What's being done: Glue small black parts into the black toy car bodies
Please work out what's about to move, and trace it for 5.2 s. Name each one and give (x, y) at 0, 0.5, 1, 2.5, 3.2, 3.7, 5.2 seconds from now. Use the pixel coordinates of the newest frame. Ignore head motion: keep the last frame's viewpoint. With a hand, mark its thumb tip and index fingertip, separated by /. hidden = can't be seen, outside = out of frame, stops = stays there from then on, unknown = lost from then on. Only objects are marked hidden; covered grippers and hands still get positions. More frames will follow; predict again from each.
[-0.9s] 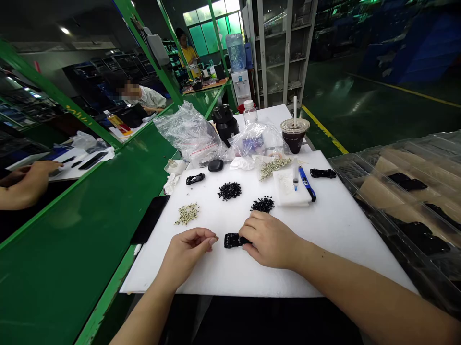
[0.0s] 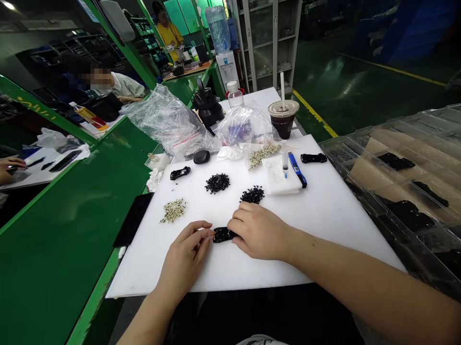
left hand: (209, 236)/(214, 235) (213, 236)/(214, 236) (216, 234)/(217, 236) (213, 234)/(214, 236) (211, 238)/(213, 239) (210, 237)/(214, 239) (208, 249)/(215, 238)
right hand: (234, 237)/(234, 233) (233, 238)/(233, 231) (232, 237)/(231, 229) (228, 242)/(229, 229) (233, 236)/(230, 231) (231, 239)/(229, 231) (230, 247)/(233, 236)

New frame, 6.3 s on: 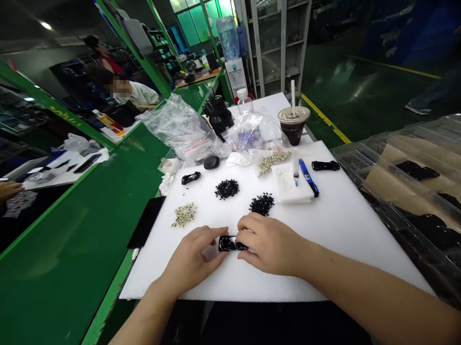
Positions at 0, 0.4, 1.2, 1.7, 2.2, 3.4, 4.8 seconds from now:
black toy car body: (233, 243) (184, 188) (188, 179) stops
left hand: (222, 249)/(228, 231) (181, 193)/(176, 185) (183, 178)/(182, 174) (181, 179)/(180, 175) (178, 177)/(179, 174) (190, 217)/(195, 204) unknown
right hand: (240, 255)/(241, 247) (243, 248)/(241, 246) (244, 246)/(243, 247) (244, 245)/(243, 245) (244, 244)/(244, 246) (250, 228)/(249, 231) (433, 192)/(436, 192)

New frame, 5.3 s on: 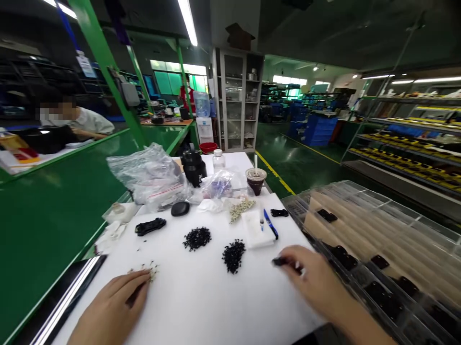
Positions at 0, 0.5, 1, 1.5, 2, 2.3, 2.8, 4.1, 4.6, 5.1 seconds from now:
black toy car body: (285, 262) (212, 316) (206, 318) (210, 313) (208, 317) (209, 314) (209, 314) (230, 316) (226, 279) (236, 262)
glue syringe with blue tip: (261, 219) (261, 219) (261, 219) (261, 219) (261, 219) (261, 219) (263, 218) (264, 224) (280, 207) (265, 234)
right hand: (292, 261)/(286, 256) (222, 326)/(209, 323) (243, 219)/(241, 220) (230, 310)/(227, 322) (225, 305)/(224, 314) (218, 268)/(217, 274) (258, 213)/(257, 201) (258, 221)/(260, 214) (274, 208)/(273, 197) (274, 213)/(261, 251)

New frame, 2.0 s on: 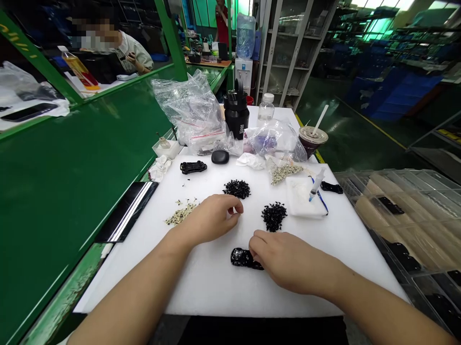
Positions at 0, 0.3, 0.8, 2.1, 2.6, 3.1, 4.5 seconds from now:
black toy car body: (247, 259) (248, 257) (248, 257) (267, 264) (273, 235) (285, 222) (285, 223)
glue syringe with blue tip: (316, 185) (316, 185) (313, 184) (313, 191) (373, 175) (341, 204) (330, 205)
left hand: (237, 213)/(241, 215) (236, 206)/(238, 212) (222, 219)/(222, 224) (265, 282)/(259, 272) (261, 244)/(265, 222) (283, 231)/(285, 204) (288, 233)/(284, 208)
right hand: (262, 253)/(261, 260) (258, 220)/(255, 224) (312, 177)/(312, 163) (310, 186)/(311, 179) (374, 174)/(368, 157) (389, 180)/(338, 223) (371, 179)/(333, 223)

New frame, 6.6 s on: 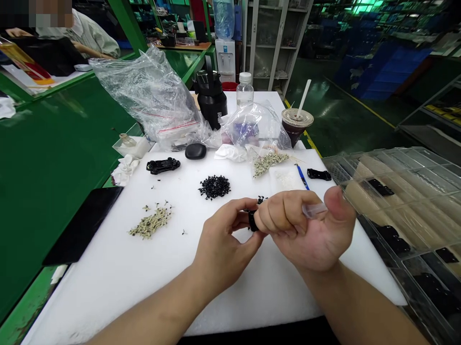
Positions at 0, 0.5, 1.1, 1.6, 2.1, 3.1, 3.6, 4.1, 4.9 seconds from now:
black toy car body: (254, 220) (254, 221) (254, 221) (264, 220) (232, 258) (213, 252) stops
glue syringe with blue tip: (311, 210) (310, 210) (308, 209) (319, 194) (291, 178) stops
left hand: (263, 229)/(258, 206) (264, 229)/(259, 207) (264, 229)/(259, 207) (260, 231)/(256, 210) (223, 268)/(232, 250) (184, 239)/(189, 238) (179, 234)/(184, 233) (185, 257)/(193, 262) (192, 255)/(198, 255)
right hand: (345, 177)/(309, 233) (345, 179)/(311, 234) (344, 180)/(309, 233) (341, 187)/(308, 212) (290, 167)/(299, 161) (227, 261)/(223, 251) stops

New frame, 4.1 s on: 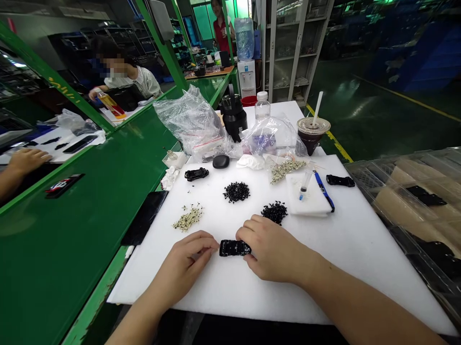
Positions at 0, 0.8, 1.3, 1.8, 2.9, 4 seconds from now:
left hand: (213, 247)/(218, 252) (218, 246)/(223, 248) (218, 245)/(224, 246) (218, 245)/(222, 250) (217, 247)/(222, 250) (217, 259)/(221, 251)

